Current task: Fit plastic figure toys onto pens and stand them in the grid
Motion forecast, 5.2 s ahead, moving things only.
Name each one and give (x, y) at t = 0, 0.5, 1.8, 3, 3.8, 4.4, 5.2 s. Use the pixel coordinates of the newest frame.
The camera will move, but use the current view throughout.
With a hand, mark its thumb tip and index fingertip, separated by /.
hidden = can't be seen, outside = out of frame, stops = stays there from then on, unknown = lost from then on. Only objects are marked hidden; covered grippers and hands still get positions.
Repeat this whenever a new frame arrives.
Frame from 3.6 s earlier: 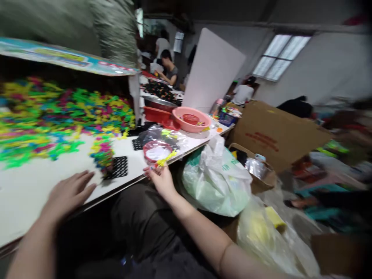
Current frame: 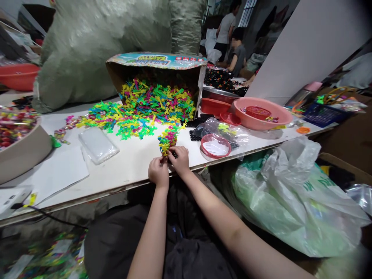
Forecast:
black grid holder with figure pens: (170, 153) (170, 153) (175, 151) (176, 151) (176, 153) stops

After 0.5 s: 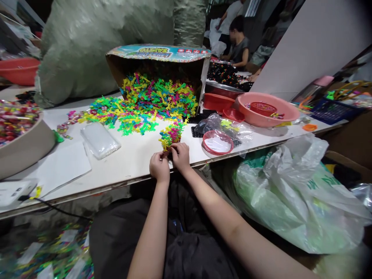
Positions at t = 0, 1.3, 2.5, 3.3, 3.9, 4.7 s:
black grid holder with figure pens: (171, 150) (177, 149) (178, 148) (179, 150) stops
left hand: (166, 152)/(165, 154) (167, 160)/(167, 153) (169, 156)/(167, 153) stops

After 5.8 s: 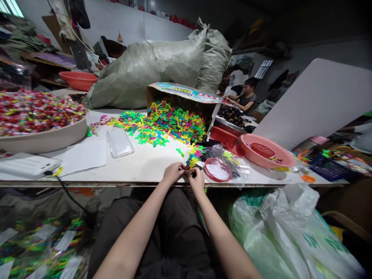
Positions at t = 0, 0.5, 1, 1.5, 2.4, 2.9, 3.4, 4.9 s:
left hand: (184, 171)/(185, 170) (183, 171)/(185, 170) (184, 172)/(184, 171) (183, 173)/(183, 171) (182, 172)/(183, 171) (175, 165)/(179, 163) (175, 166)/(176, 160) unknown
right hand: (188, 171)/(190, 172) (187, 173)/(190, 171) (186, 172)/(190, 172) (185, 172)/(188, 171) (187, 172)/(188, 172) (185, 175)/(185, 170) (182, 172)/(179, 168) (188, 172)/(186, 170)

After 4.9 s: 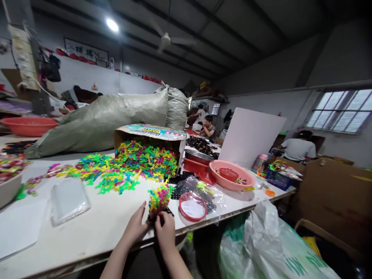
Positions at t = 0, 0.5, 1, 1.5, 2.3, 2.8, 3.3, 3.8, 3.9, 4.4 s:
black grid holder with figure pens: (161, 214) (170, 213) (169, 213) (159, 211) (149, 213) (150, 215) stops
pen with blue figure: hidden hidden hidden hidden hidden (127, 190) (135, 191) (139, 192) (138, 192) (141, 195)
right hand: (160, 218)/(157, 216) (168, 217)/(166, 215) (165, 214)/(165, 213) (156, 213)/(153, 211) (161, 211)/(158, 210) (158, 213)/(158, 214) stops

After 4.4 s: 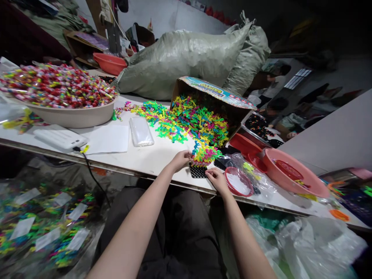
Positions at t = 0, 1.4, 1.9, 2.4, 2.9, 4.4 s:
left hand: (195, 160)/(193, 157) (196, 163)/(199, 162) (196, 163)/(199, 163) (195, 163)/(200, 161) (194, 164)/(198, 164) (189, 158)/(191, 150)
right hand: (207, 173)/(205, 173) (209, 170)/(208, 170) (210, 170)/(208, 170) (211, 170)/(208, 170) (211, 171)/(208, 170) (208, 170)/(211, 166)

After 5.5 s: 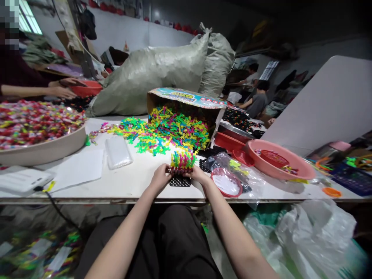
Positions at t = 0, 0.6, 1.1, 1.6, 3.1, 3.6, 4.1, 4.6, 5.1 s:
magenta plastic figure: hidden hidden hidden hidden hidden hidden hidden (179, 264) (171, 268)
small patterned pen: hidden hidden hidden hidden hidden hidden (194, 245) (193, 258) (188, 264)
left hand: (173, 174)/(172, 169) (146, 157)/(147, 152) (134, 135)/(136, 132) unknown
right hand: (182, 176)/(182, 173) (182, 160)/(181, 162) (184, 162)/(181, 161) (185, 160)/(184, 159) unknown

